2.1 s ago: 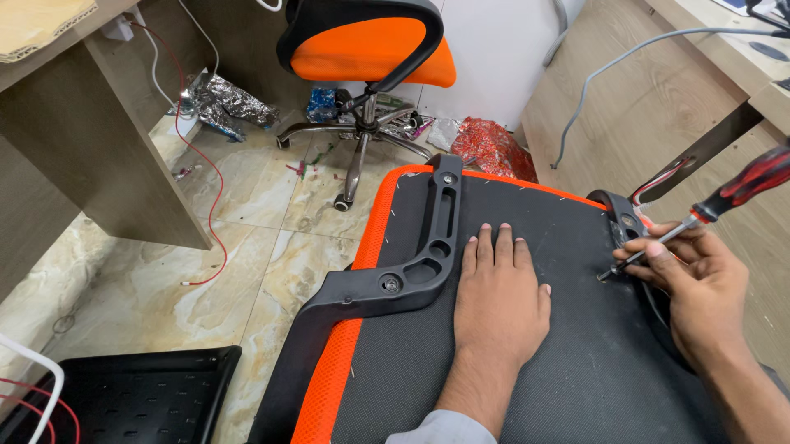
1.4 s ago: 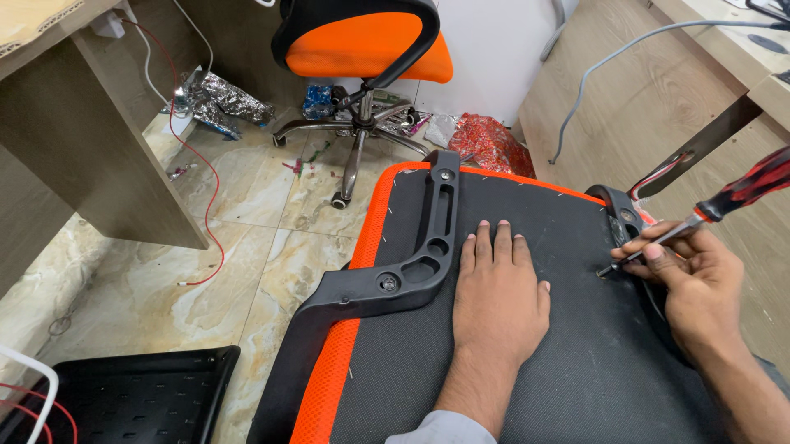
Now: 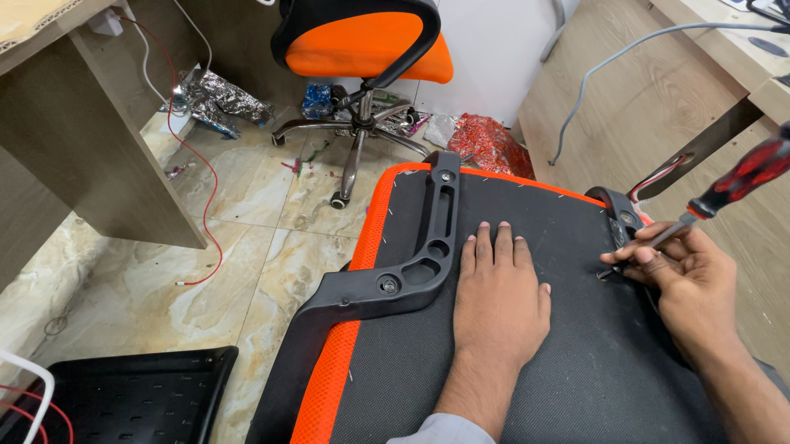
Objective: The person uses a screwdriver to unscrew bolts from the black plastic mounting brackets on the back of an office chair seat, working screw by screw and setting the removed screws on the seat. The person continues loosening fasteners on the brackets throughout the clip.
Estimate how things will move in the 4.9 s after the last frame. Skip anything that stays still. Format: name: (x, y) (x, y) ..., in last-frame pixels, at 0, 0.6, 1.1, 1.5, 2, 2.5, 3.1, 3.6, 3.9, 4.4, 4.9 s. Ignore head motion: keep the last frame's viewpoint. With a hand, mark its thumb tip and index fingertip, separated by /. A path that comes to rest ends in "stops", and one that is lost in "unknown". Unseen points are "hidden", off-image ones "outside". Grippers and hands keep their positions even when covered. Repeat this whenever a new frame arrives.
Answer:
red and black screwdriver: (700, 208) (708, 213) (715, 214) (708, 213) (674, 208) (613, 229) (669, 241) (647, 230) (595, 200) (566, 195) (565, 190)
black bolt: (605, 274) (605, 274) (605, 275) (604, 275) (606, 278) hidden hidden hidden hidden (537, 319) (537, 319)
left hand: (542, 285)/(512, 235) (543, 286)/(513, 236) (543, 287)/(513, 239) (543, 285)/(513, 235) (542, 285)/(514, 237) (564, 301)/(531, 245) (547, 306)/(561, 287) (542, 302)/(513, 250) (526, 301)/(518, 273) (494, 281)/(479, 263) (513, 282)/(488, 253)
right hand: (643, 248)/(641, 236) (638, 246)/(637, 236) (649, 248)/(645, 239) (642, 246)/(642, 243) (636, 257)/(628, 243) (568, 281)/(566, 268) (610, 274)/(610, 262) (594, 266)/(593, 255) (550, 237)/(549, 226) (522, 232)/(521, 224) (517, 224)/(520, 216)

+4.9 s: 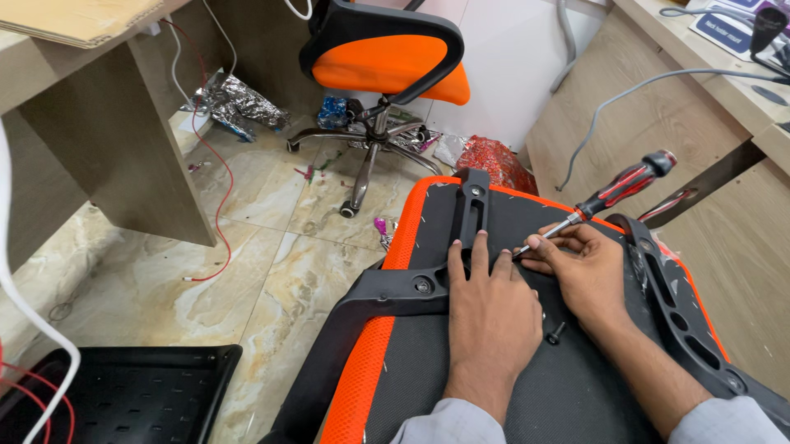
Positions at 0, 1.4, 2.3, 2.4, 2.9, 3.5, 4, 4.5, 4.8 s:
red and black screwdriver: (586, 210) (547, 204) (570, 202) (567, 205) (563, 199) (546, 201) (541, 195) (553, 198) (558, 197)
left hand: (535, 294)/(509, 264) (561, 306)/(510, 249) (554, 303)/(510, 257) (553, 303)/(510, 257) (555, 304)/(511, 253) (539, 293)/(506, 262) (527, 293)/(506, 264) stops
right hand: (537, 240)/(540, 231) (518, 246)/(522, 237) (563, 204)/(566, 184) (565, 206)/(563, 185) (527, 225)/(536, 194) (524, 238)/(519, 226) (522, 236)/(519, 226) (521, 239)/(527, 229) (531, 238)/(522, 226)

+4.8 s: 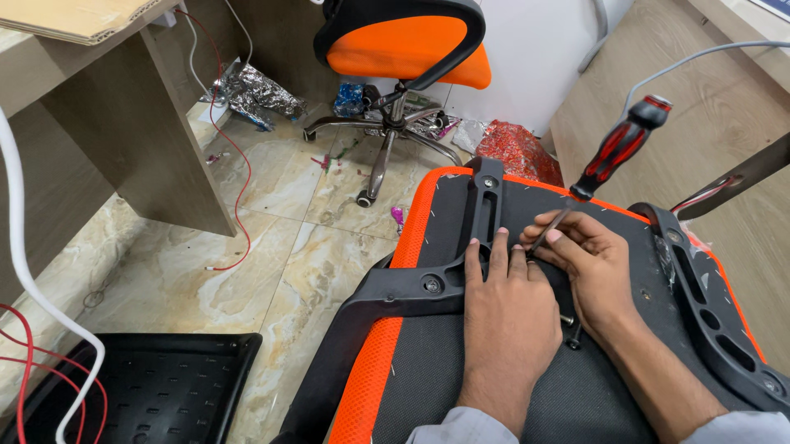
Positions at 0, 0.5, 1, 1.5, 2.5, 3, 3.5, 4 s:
red and black screwdriver: (583, 190) (593, 192) (593, 193) (592, 194) (584, 184) (594, 183) (591, 186) (604, 191)
left hand: (546, 295)/(524, 263) (544, 290)/(524, 262) (543, 290)/(524, 258) (539, 276)/(522, 243) (507, 264)/(502, 250) (538, 283)/(516, 272) (545, 285)/(527, 262) (543, 290)/(532, 258)
right hand: (552, 234)/(543, 221) (551, 238)/(549, 218) (549, 236)/(551, 222) (539, 237)/(551, 219) (548, 231)/(543, 221) (553, 229)/(546, 213) (552, 232)/(545, 215) (564, 230)/(562, 214)

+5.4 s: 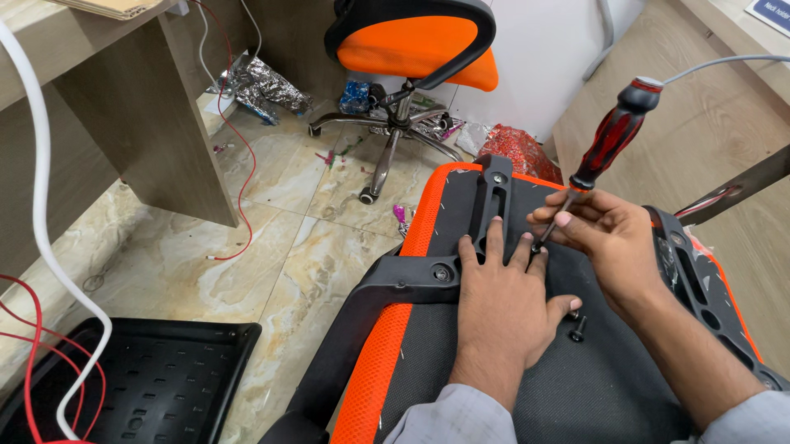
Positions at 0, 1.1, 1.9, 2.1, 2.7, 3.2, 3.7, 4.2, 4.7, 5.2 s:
red and black screwdriver: (584, 179) (597, 181) (579, 178) (574, 180) (581, 183) (615, 186) (608, 189) (599, 186) stops
right hand: (560, 216)/(552, 202) (568, 219)/(564, 201) (544, 222)/(551, 211) (555, 224)/(551, 209) (552, 223)/(557, 215) (565, 211)/(568, 213) (564, 224)/(568, 210) (564, 221)/(571, 203) (562, 218)/(567, 196) (564, 219)/(569, 203)

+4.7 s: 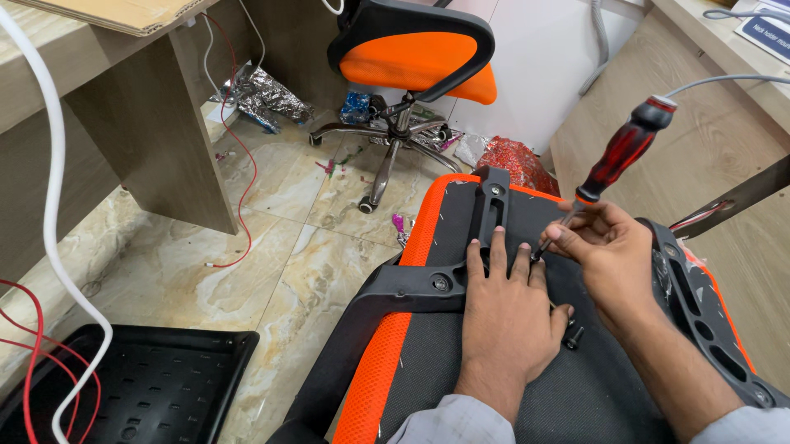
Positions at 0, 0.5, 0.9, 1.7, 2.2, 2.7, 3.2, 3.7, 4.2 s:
red and black screwdriver: (589, 192) (591, 194) (591, 191) (601, 188) (593, 182) (608, 194) (609, 191) (593, 182) (582, 178)

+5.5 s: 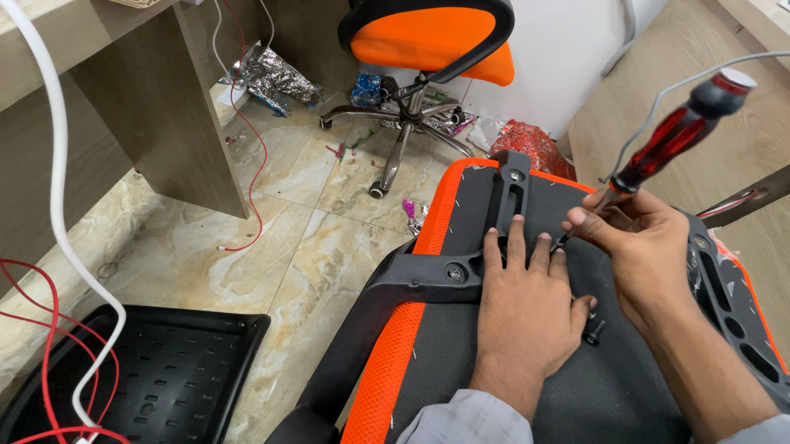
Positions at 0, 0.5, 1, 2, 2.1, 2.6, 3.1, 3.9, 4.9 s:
red and black screwdriver: (626, 180) (626, 176) (641, 179) (644, 172) (644, 177) (637, 166) (649, 180) (649, 175) (638, 168)
left hand: (593, 298)/(553, 248) (592, 298)/(553, 248) (590, 298)/(552, 249) (588, 300)/(550, 251) (589, 301)/(551, 252) (574, 289)/(545, 279) (575, 294)/(551, 245) (579, 294)/(551, 244) (612, 296)/(559, 238)
right hand: (579, 215)/(588, 199) (585, 209)/(590, 197) (587, 213)/(599, 196) (597, 210)/(597, 188) (588, 213)/(592, 194) (592, 206)/(590, 190) (590, 217)/(586, 178) (598, 216)/(595, 191) (590, 208)/(593, 192)

